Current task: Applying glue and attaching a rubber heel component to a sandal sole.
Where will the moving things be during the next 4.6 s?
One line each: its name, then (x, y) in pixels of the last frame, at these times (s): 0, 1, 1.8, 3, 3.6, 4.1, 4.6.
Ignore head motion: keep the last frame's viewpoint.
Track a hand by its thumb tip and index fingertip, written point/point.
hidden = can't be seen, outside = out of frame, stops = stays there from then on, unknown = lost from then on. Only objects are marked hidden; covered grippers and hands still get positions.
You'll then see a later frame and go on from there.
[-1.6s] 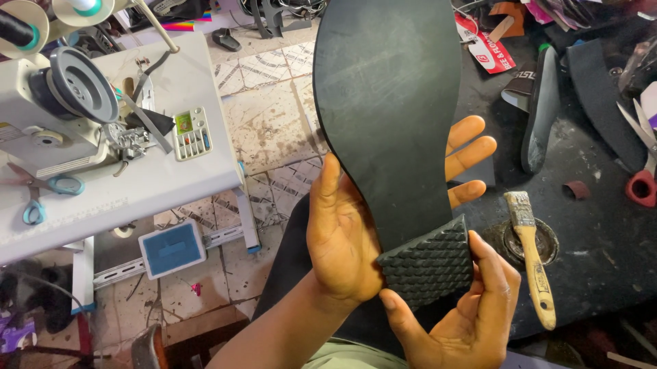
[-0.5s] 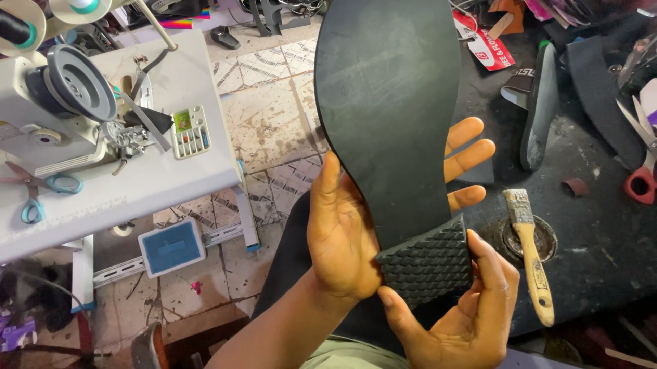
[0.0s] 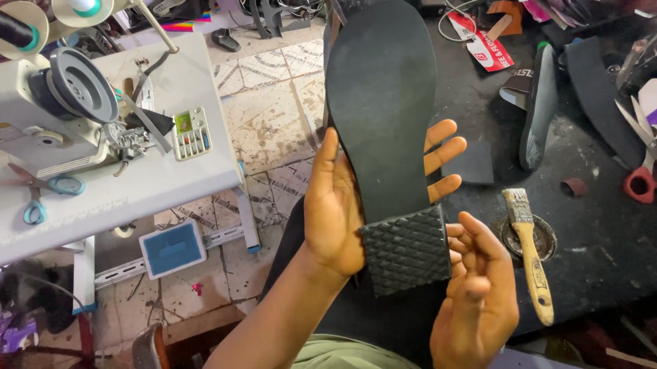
black sandal sole: (388, 138) (397, 154) (394, 160) (401, 161) (410, 159) (423, 161) (421, 164)
textured black rubber heel piece: (406, 251) (398, 266) (399, 249) (397, 246) (400, 260) (402, 266) (405, 265)
left hand: (328, 126)/(419, 107) (334, 140)/(435, 146) (343, 146)/(425, 164) (376, 204)/(386, 224) (371, 228)/(375, 237) (356, 253)/(371, 219) (375, 240)/(385, 230)
right hand: (475, 284)/(476, 218) (419, 272)/(431, 245) (424, 246)/(425, 226) (413, 234)/(394, 232) (428, 244)/(417, 228) (438, 253)/(433, 237) (447, 248)/(431, 230)

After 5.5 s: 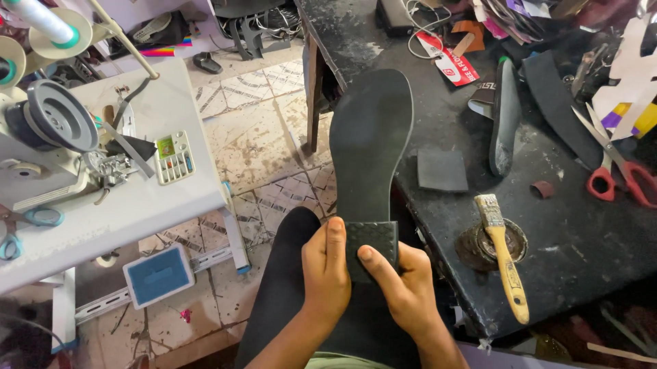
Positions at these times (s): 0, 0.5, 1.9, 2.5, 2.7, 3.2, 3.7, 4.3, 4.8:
black sandal sole: (368, 169) (376, 171) (425, 65) (417, 59) (412, 57) stops
textured black rubber heel piece: (371, 249) (373, 252) (400, 93) (387, 88) stops
wooden-handled glue brush: (502, 255) (502, 255) (502, 255) (502, 255) (502, 255) (502, 255) (500, 249) (656, 233) (537, 233)
left hand: (334, 222)/(346, 252) (339, 222)/(345, 252) (400, 53)/(386, 70) (392, 94)/(369, 55) (388, 104)/(368, 61) (387, 103)/(368, 68) (480, 281)/(461, 192) (502, 275)/(486, 206) (488, 276)/(502, 220)
right hand: (365, 251)/(358, 258) (374, 253)/(363, 258) (381, 256)/(383, 269) (372, 261)/(374, 273) (393, 266)/(390, 276) (648, 292)/(595, 287) (477, 298)/(503, 237) outside (483, 260)/(518, 235)

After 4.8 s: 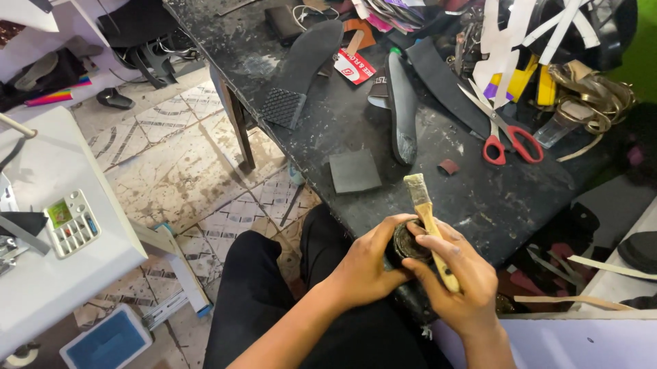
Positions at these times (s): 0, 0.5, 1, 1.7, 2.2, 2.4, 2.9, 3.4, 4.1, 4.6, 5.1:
wooden-handled glue brush: (432, 231) (436, 219) (464, 212) (467, 220) (574, 256) (640, 206) (464, 235) (485, 235) (442, 223) (434, 224) (440, 217)
small glue tin with lid: (411, 242) (414, 243) (411, 246) (412, 240) (420, 238) (420, 238) (421, 239) (423, 237) (418, 232) (414, 233) (410, 244)
left hand: (413, 272)/(413, 216) (405, 274)/(416, 218) (406, 272)/(414, 219) (419, 277)/(409, 213) (408, 257)/(379, 198) (368, 214)/(341, 175) (418, 273)/(407, 214) (422, 272)/(408, 215) (421, 271)/(408, 216) (421, 275)/(407, 210) (353, 195)/(330, 133)
right hand: (400, 262)/(422, 232) (412, 267)/(424, 226) (468, 220)/(460, 207) (448, 229)/(448, 221) (595, 261)/(581, 235) (632, 278)/(613, 266) (458, 228)/(465, 229) (490, 221)/(490, 225) (428, 220)/(435, 223) (419, 222)/(428, 226) (426, 211)/(433, 220)

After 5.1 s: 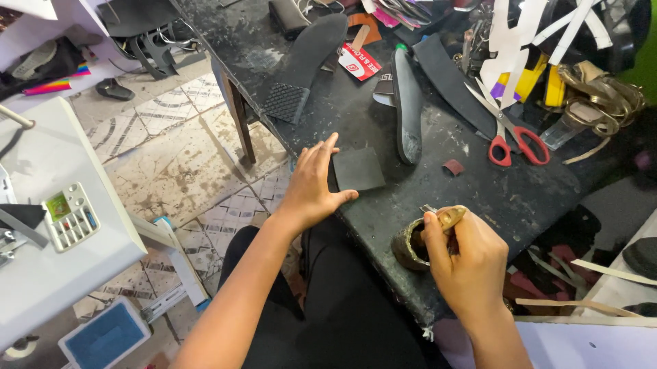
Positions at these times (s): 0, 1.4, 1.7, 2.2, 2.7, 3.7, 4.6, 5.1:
smooth dark rubber square: (358, 169) (314, 218) (317, 228) (322, 261) (328, 266) (325, 264) (327, 275) (328, 275)
wooden-handled glue brush: (443, 221) (495, 218) (469, 232) (400, 267) (415, 263) (379, 288) (375, 298) (380, 276)
left hand: (356, 196)/(333, 134) (311, 238)/(322, 211) (312, 253)/(320, 190) (251, 229)/(341, 206) (287, 236)/(343, 211) (294, 236)/(344, 211) (293, 248)/(342, 222) (303, 244)/(349, 222)
right hand: (429, 216)/(436, 225) (539, 219)/(528, 236) outside (379, 262)/(388, 252) (372, 252)/(378, 246) (331, 277)/(345, 269) (324, 281)/(338, 273) (334, 262)/(344, 257)

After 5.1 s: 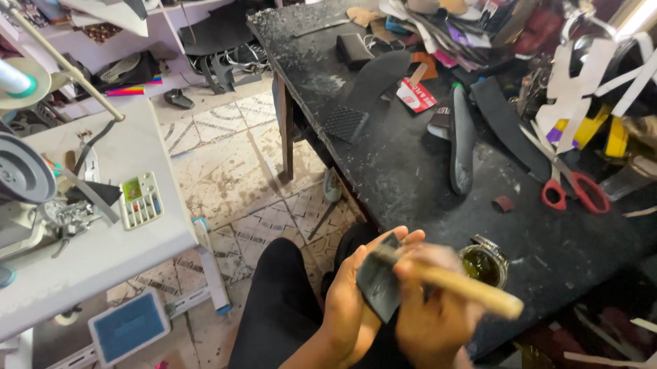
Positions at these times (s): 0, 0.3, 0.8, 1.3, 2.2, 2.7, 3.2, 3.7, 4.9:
smooth dark rubber square: (381, 278) (378, 279) (376, 271) (375, 267) (369, 267) (375, 268) (376, 272) (372, 257) (413, 284)
wooden-handled glue brush: (443, 279) (442, 283) (450, 294) (436, 280) (414, 291) (434, 263) (440, 266) (540, 281) (493, 261)
left hand: (361, 245)/(405, 231) (359, 247)/(400, 233) (345, 244)/(386, 223) (353, 247)/(391, 223) (346, 239)/(388, 222) (349, 243)/(388, 227) (345, 242)/(391, 229) (328, 226)/(382, 212) (365, 245)/(420, 244)
right hand: (398, 261)/(409, 257) (395, 263)/(410, 257) (405, 274)/(417, 266) (390, 262)/(403, 258) (371, 270)/(385, 263) (395, 242)/(405, 241) (397, 243)/(405, 242) (512, 267)/(509, 266) (478, 257)/(489, 253)

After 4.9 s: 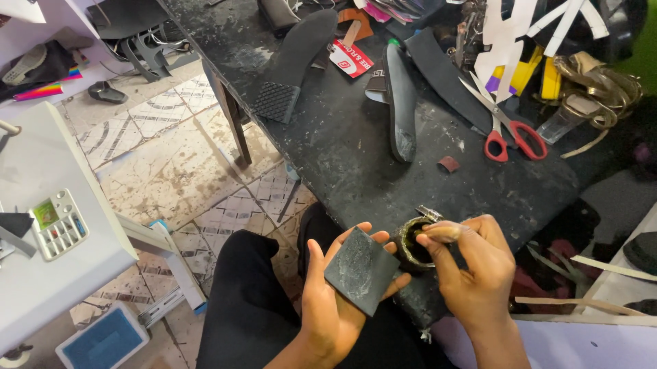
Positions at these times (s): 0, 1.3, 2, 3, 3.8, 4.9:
smooth dark rubber square: (361, 271) (349, 265) (341, 271) (334, 267) (327, 264) (307, 265)
wooden-handled glue brush: (436, 236) (469, 265) (392, 303) (386, 280) (421, 263) (407, 268)
left hand: (306, 238)/(366, 226) (288, 235)/(353, 209) (303, 239)/(348, 216) (316, 237)/(348, 229) (294, 232)/(333, 211) (251, 236)/(315, 205)
right hand: (423, 233)/(432, 228) (462, 258)/(464, 253) (345, 298)/(356, 280) (344, 280)/(355, 263) (417, 256)/(407, 253) (404, 260)/(400, 258)

